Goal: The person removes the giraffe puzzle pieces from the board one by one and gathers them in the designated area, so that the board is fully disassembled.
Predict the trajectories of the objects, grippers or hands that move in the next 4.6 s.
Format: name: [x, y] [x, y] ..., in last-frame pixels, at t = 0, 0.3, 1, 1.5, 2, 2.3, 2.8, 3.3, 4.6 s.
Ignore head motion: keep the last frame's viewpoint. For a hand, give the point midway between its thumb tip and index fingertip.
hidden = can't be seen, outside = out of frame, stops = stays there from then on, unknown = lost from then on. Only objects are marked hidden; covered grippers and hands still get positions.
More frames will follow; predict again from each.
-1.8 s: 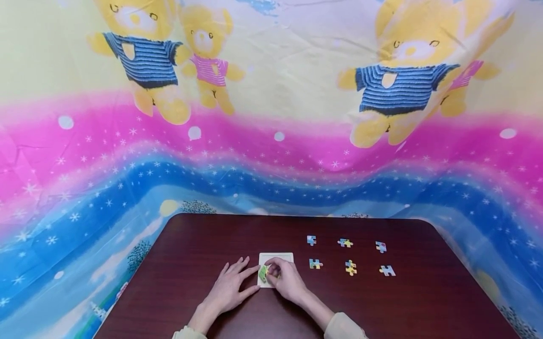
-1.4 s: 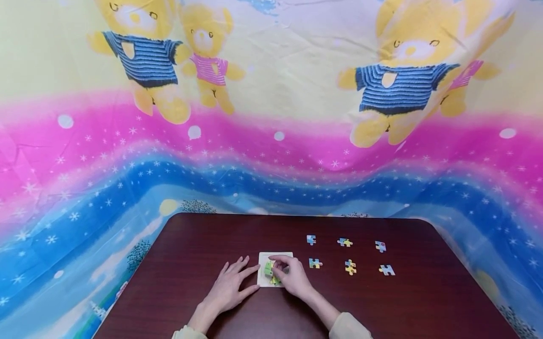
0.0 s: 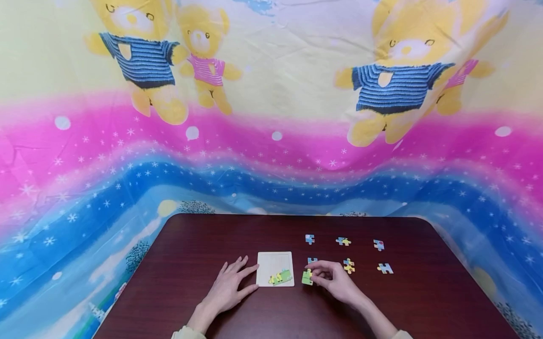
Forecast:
green corner puzzle piece with yellow patch: [307, 278] [311, 283] [316, 289] stops
right hand: [310, 275] [315, 280] [318, 287] [320, 280] [298, 275] [282, 275] [278, 283] [277, 283] [276, 277]

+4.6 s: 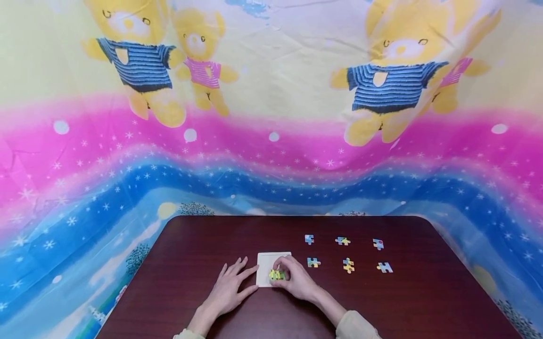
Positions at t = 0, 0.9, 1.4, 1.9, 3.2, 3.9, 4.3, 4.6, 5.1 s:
yellow and green puzzle piece: [276, 275] [277, 274] [286, 271] [310, 272] [350, 296] stops
right hand: [275, 277] [277, 278] [288, 275] [310, 277] [351, 297] [351, 299] [350, 297] [348, 289] [315, 277]

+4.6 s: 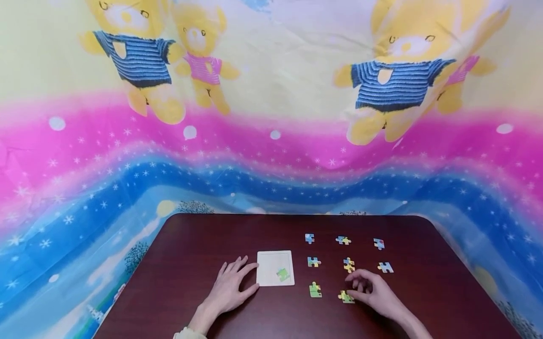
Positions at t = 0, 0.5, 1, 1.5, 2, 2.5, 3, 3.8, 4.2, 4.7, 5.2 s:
light green corner puzzle piece: [283, 275] [283, 275] [283, 275] [283, 275] [285, 273] [284, 272] [282, 273] [287, 269] [309, 273] [345, 281] [379, 289]
right hand: [349, 289] [316, 277] [294, 274] [286, 275] [288, 276] [287, 274] [283, 275] [288, 271] [309, 275] [346, 282] [381, 291]

